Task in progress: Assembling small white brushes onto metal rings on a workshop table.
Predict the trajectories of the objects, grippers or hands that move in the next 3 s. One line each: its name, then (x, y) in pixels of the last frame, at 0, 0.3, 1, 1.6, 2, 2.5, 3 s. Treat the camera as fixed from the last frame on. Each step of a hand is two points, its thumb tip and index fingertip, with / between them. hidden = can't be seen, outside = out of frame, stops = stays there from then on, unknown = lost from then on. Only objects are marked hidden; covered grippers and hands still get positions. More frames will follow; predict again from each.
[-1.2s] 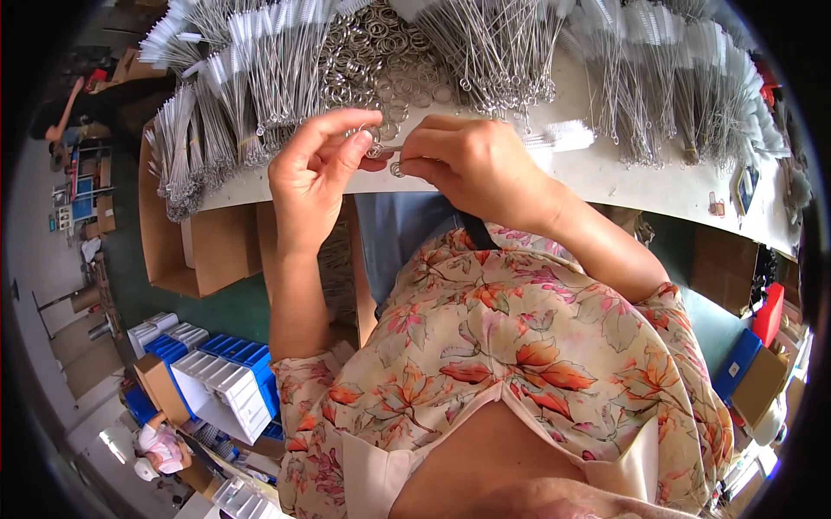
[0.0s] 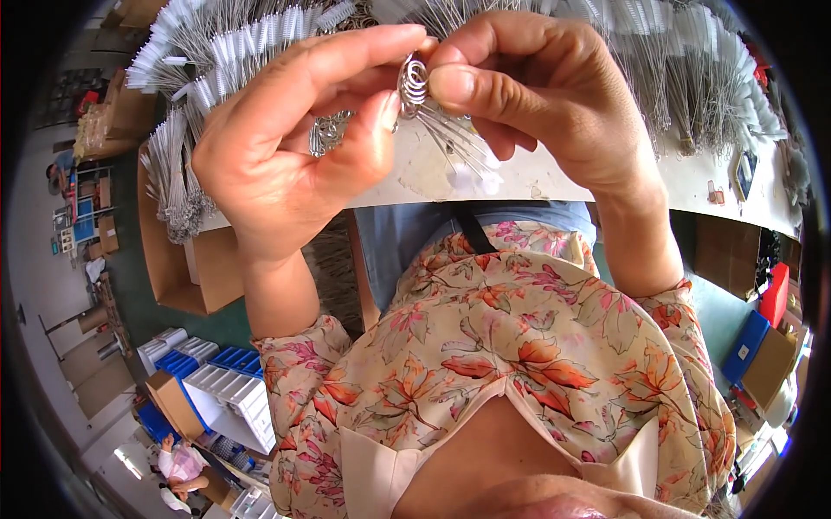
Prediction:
bunch of small white wire brushes: (444, 127) (446, 118) (462, 144) (414, 141) (389, 155) (280, 214) (237, 314)
metal split ring: (406, 83) (398, 69) (409, 66) (380, 78) (332, 111) (225, 177) (196, 288)
left hand: (357, 94)/(380, 23) (367, 89)/(377, 25) (380, 83)/(377, 22) (343, 66)/(377, 58) (323, 106)/(353, 80) (196, 184)/(216, 162) (184, 289)/(192, 276)
right hand: (442, 76)/(423, 86) (444, 79)/(434, 89) (452, 75)/(437, 83) (426, 84)/(411, 84) (387, 110)/(379, 113) (272, 191)/(270, 173) (342, 191)/(341, 185)

